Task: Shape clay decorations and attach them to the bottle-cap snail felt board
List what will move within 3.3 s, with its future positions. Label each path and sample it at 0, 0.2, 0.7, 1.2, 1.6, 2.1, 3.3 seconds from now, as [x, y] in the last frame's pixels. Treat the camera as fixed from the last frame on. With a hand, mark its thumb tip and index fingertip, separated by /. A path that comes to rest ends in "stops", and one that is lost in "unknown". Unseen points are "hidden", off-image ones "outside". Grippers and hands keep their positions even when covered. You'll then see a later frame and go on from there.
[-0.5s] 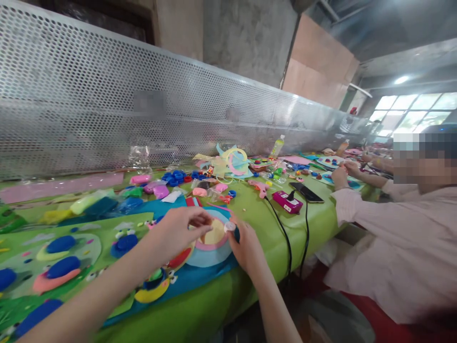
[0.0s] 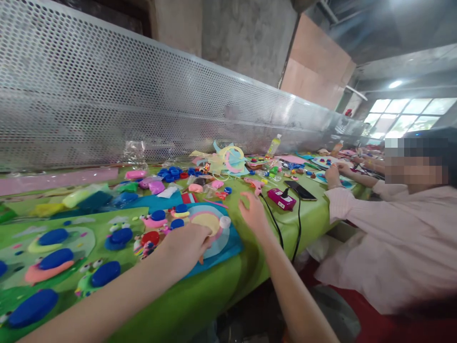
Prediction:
white bottle cap: [225, 222] [225, 222] [224, 221] [175, 200] [109, 202] [114, 200] [122, 210]
pink hot glue gun: [255, 185] [255, 185] [252, 182] [250, 184] [248, 181] [242, 187] [208, 239]
left hand: [209, 239]/[207, 253] [210, 237]/[198, 254] [225, 228]/[222, 221] [188, 208]/[182, 200] [135, 200]/[139, 201] [138, 202]/[145, 192] [145, 222]/[145, 198]
right hand: [240, 201]/[240, 193] [246, 191]/[252, 184] [250, 188]/[255, 184] [248, 189]/[252, 184] [246, 183]/[247, 184] [245, 203]/[248, 195] [216, 255]/[213, 261]

